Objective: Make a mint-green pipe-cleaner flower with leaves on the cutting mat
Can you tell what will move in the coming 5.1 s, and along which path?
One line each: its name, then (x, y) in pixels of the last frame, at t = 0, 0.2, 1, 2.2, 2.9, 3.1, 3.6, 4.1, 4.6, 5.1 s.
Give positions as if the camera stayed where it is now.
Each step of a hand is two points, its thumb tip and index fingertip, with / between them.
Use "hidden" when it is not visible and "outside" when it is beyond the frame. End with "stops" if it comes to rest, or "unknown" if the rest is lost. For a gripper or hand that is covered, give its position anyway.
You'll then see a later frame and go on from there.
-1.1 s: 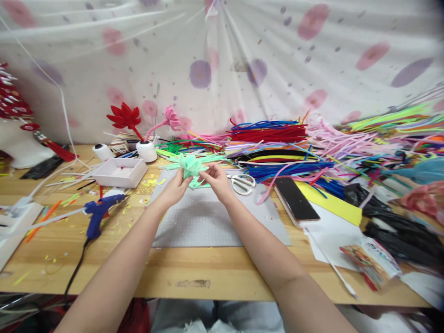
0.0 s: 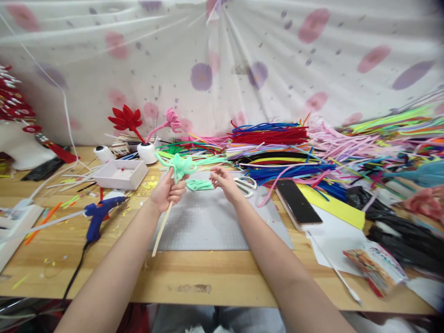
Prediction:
mint-green pipe-cleaner flower with yellow stem: (179, 170) (185, 173) (196, 177) (189, 178) stops
white-handled scissors: (244, 185) (244, 185) (234, 184) (217, 190) (214, 194) (214, 195) (214, 193) stops
left hand: (174, 167)/(188, 176) (176, 166)/(191, 182) (198, 183)/(201, 183) (194, 186)/(196, 183) (198, 187)/(197, 188) stops
right hand: (211, 174)/(211, 171) (200, 179)/(204, 171) (224, 176)/(223, 171) (218, 192)/(224, 187) stops

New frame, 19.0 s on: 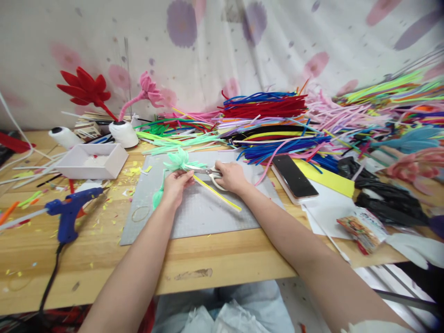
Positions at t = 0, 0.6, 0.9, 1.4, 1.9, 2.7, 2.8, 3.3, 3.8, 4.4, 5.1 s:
mint-green pipe-cleaner flower with yellow stem: (180, 163) (182, 162) (182, 162) (182, 162) (181, 162) (175, 158) (171, 158) (124, 129) (137, 158) stops
white-handled scissors: (211, 173) (211, 173) (212, 172) (211, 173) (211, 173) (222, 161) (225, 162) (232, 158) (233, 159) (232, 163) (237, 168)
left hand: (195, 171)/(190, 173) (197, 172)/(189, 174) (197, 171)/(189, 173) (196, 172)/(189, 172) (195, 172)/(189, 172) (185, 169)/(184, 165) (180, 166)/(182, 163) (132, 139)/(138, 148) (141, 159)/(137, 158) (153, 168)/(152, 164) (167, 165)/(170, 164)
right hand: (215, 177)/(216, 171) (217, 177)/(217, 170) (218, 176)/(218, 170) (217, 177)/(218, 170) (216, 177)/(218, 170) (224, 166)/(228, 162) (225, 168)/(230, 161) (228, 164)/(230, 160) (228, 163)/(231, 160) (230, 165)/(234, 161) (205, 164)/(201, 162)

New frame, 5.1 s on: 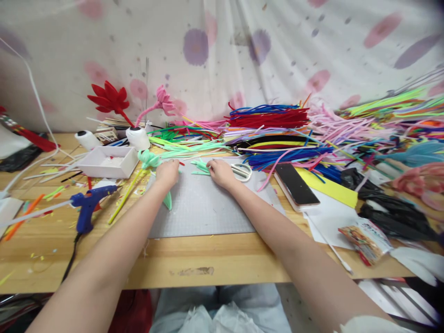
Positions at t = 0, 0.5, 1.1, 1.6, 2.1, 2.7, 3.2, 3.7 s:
long mint-green pipe cleaner: hidden hidden (189, 149) (195, 140) (209, 162) (206, 169) (204, 172) (213, 181)
left hand: (176, 168)/(178, 167) (176, 165)/(178, 162) (186, 168)/(186, 160) (186, 154)/(182, 146) (201, 165)/(206, 168) (208, 182)/(214, 175) (210, 184)/(211, 176) (210, 192)/(216, 185)
right hand: (211, 169)/(207, 166) (214, 170)/(211, 167) (205, 146)/(203, 146) (210, 138)/(206, 137) (210, 160)/(206, 161) (209, 170)/(208, 173) (207, 173)/(202, 174) (217, 165)/(216, 169)

